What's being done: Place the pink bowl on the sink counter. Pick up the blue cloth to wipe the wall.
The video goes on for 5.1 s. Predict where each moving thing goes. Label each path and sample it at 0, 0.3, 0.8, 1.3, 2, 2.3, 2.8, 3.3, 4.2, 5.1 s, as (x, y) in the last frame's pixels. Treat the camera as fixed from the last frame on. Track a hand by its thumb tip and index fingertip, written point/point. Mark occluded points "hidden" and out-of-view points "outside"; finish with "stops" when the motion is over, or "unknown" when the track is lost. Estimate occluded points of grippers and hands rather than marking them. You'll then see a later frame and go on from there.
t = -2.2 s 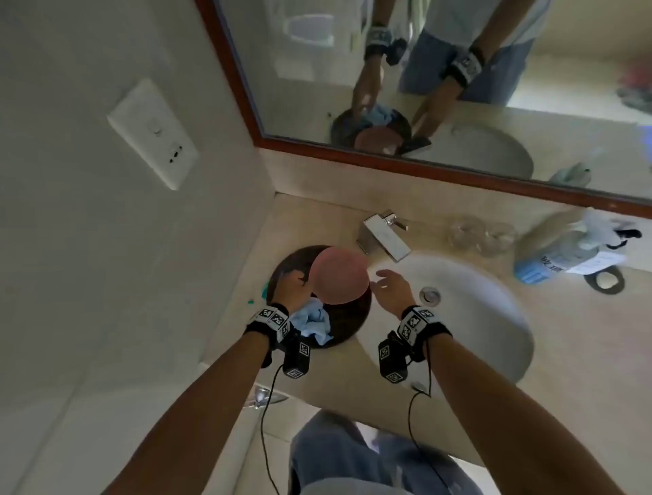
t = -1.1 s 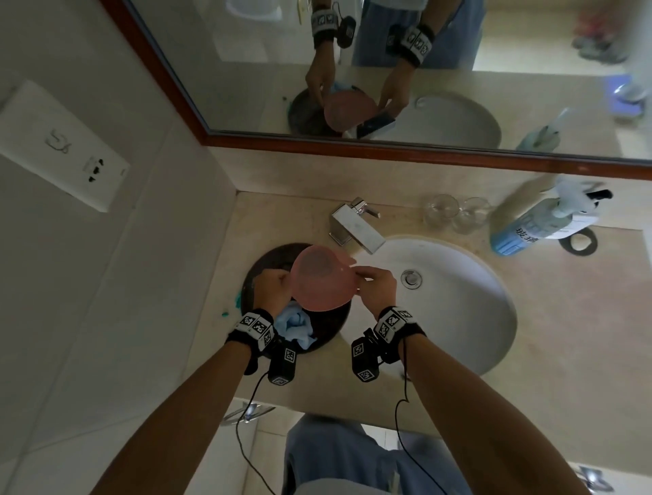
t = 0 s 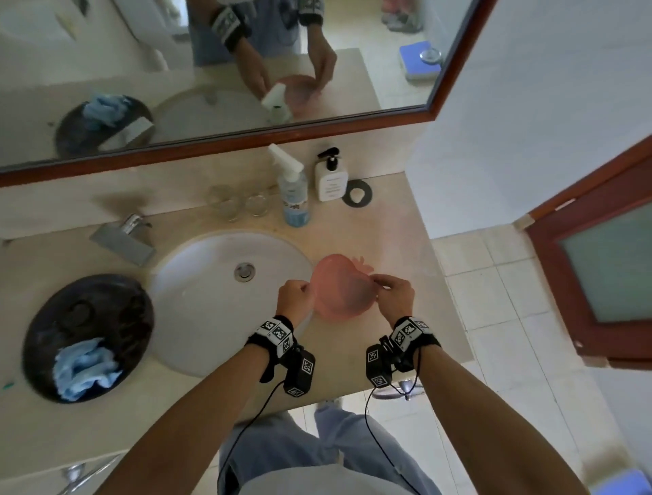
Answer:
pink bowl: (343, 287) (364, 285) stops
blue cloth: (86, 368) (86, 368) (86, 368) (86, 368) (67, 372) (65, 328) (236, 293) (377, 270) (357, 275) (509, 179)
left hand: (310, 292)/(307, 300) (335, 285)/(335, 299) (263, 293)/(268, 288) (71, 394)/(73, 390) (21, 407)/(25, 395) (42, 344)/(40, 330) (221, 309)/(223, 290) (311, 320)/(318, 301) (298, 316)/(306, 301) (392, 203)/(396, 175)
right hand: (375, 289)/(368, 280) (400, 289)/(392, 279) (331, 246)/(335, 237) (124, 374)/(133, 327) (84, 382)/(65, 352) (74, 341)/(77, 310) (214, 286)/(239, 269) (368, 282)/(377, 276) (358, 291)/(358, 288) (544, 161)/(507, 160)

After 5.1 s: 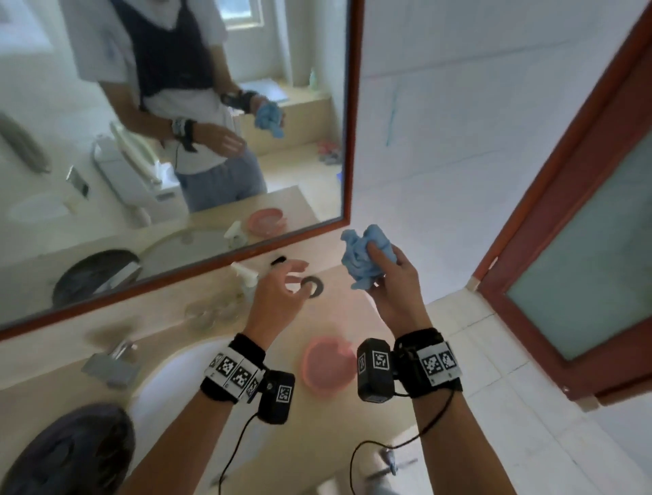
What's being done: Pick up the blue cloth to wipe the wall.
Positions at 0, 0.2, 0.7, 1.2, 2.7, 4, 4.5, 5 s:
blue cloth: (366, 255) (418, 195) (566, 73) outside outside outside outside outside
left hand: (309, 283)/(308, 266) (342, 233)/(343, 217) (459, 132)/(451, 108) (436, 22)/outside outside outside stops
right hand: (371, 243)/(363, 245) (429, 183)/(419, 182) (568, 62)/(560, 56) outside outside outside outside outside

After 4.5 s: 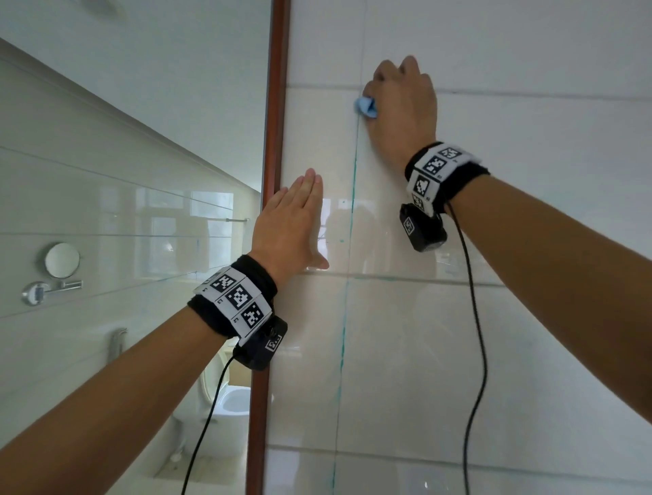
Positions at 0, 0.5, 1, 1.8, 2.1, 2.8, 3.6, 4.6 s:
blue cloth: (366, 106) (359, 130) (365, 131) (352, 231) (360, 176) (354, 157) (352, 111) (352, 256)
left hand: (328, 264)/(315, 175) (329, 263)/(315, 175) (328, 263)/(313, 177) (323, 263)/(311, 189) (323, 264)/(311, 189) (320, 266)/(311, 190) (321, 266)/(311, 190) (315, 268)/(309, 200)
right hand: (382, 104)/(372, 114) (373, 129)/(367, 143) (378, 130)/(372, 143) (369, 241)/(359, 238) (374, 181)/(368, 187) (363, 153)/(359, 159) (358, 104)/(360, 107) (368, 275)/(362, 274)

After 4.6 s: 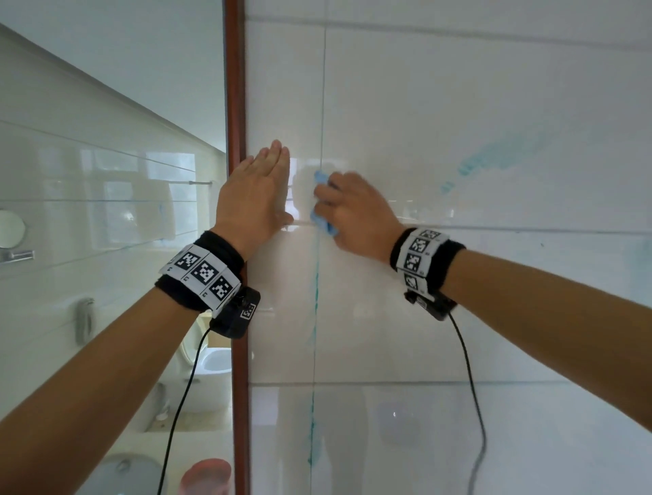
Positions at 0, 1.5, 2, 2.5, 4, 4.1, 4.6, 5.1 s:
blue cloth: (323, 204) (330, 43) (316, 177) (321, 45) (328, 223) (324, 216) (317, 265) (310, 309)
left hand: (287, 217)/(278, 147) (290, 212)/(280, 143) (288, 216)/(279, 147) (285, 211)/(280, 147) (280, 263)/(278, 212) (281, 265)/(278, 213) stops
right hand: (339, 221)/(333, 221) (342, 37)/(337, 53) (331, 185)/(321, 191) (336, 43)/(325, 58) (338, 243)/(328, 209) (334, 232)/(325, 207) (329, 268)/(316, 259) (323, 314)/(311, 312)

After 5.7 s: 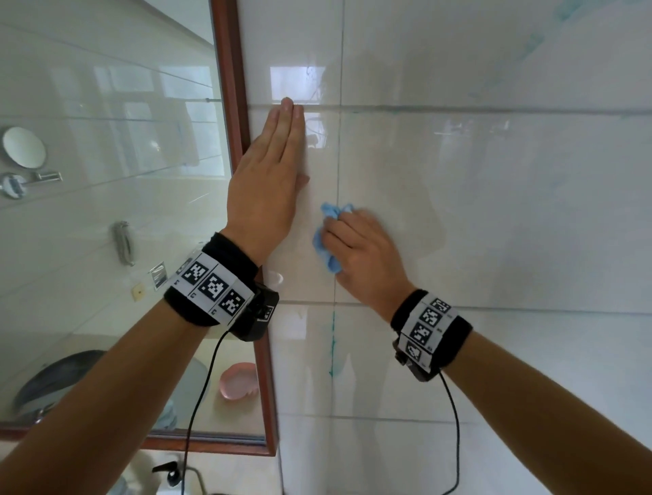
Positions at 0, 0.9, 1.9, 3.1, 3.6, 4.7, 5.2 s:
blue cloth: (327, 239) (351, 147) (324, 218) (346, 97) (329, 277) (357, 89) (377, 290)
left hand: (295, 172)/(290, 109) (291, 179)/(292, 111) (288, 180)/(293, 121) (287, 190)/(294, 134) (283, 195)/(294, 137) (281, 197)/(294, 144) (333, 309)/(319, 238)
right hand: (340, 241)/(325, 239) (362, 158)/(347, 157) (335, 227)/(323, 220) (351, 109)/(344, 99) (333, 278)/(325, 278) (356, 98)/(355, 79) (366, 267)/(368, 271)

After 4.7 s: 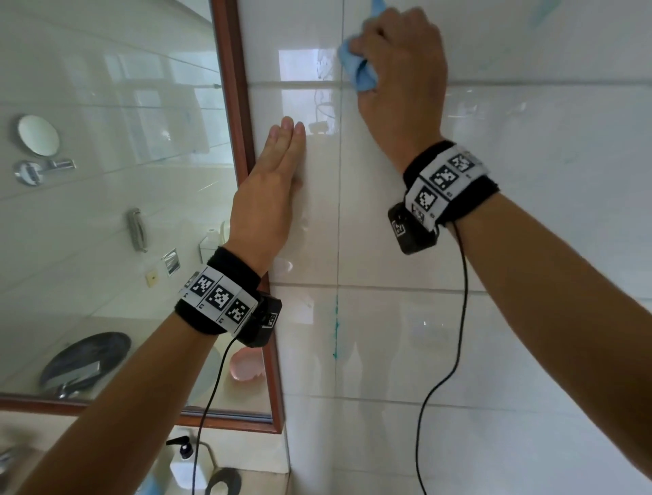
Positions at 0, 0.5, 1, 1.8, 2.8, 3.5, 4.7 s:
blue cloth: (359, 63) (378, 271) (385, 363) (346, 376) outside (360, 436) (334, 425)
left hand: (283, 178)/(295, 123) (334, 290)/(320, 219) (364, 357)/(355, 341) (305, 301)/(305, 298) (359, 467)/(353, 459) (328, 408)/(329, 406) (346, 374)/(348, 381)
right hand: (357, 73)/(356, 53) (367, 248)/(370, 252) (405, 331)/(379, 332) (403, 372)/(401, 372) (398, 423)/(363, 412) (400, 395)/(385, 387) (367, 445)/(360, 380)

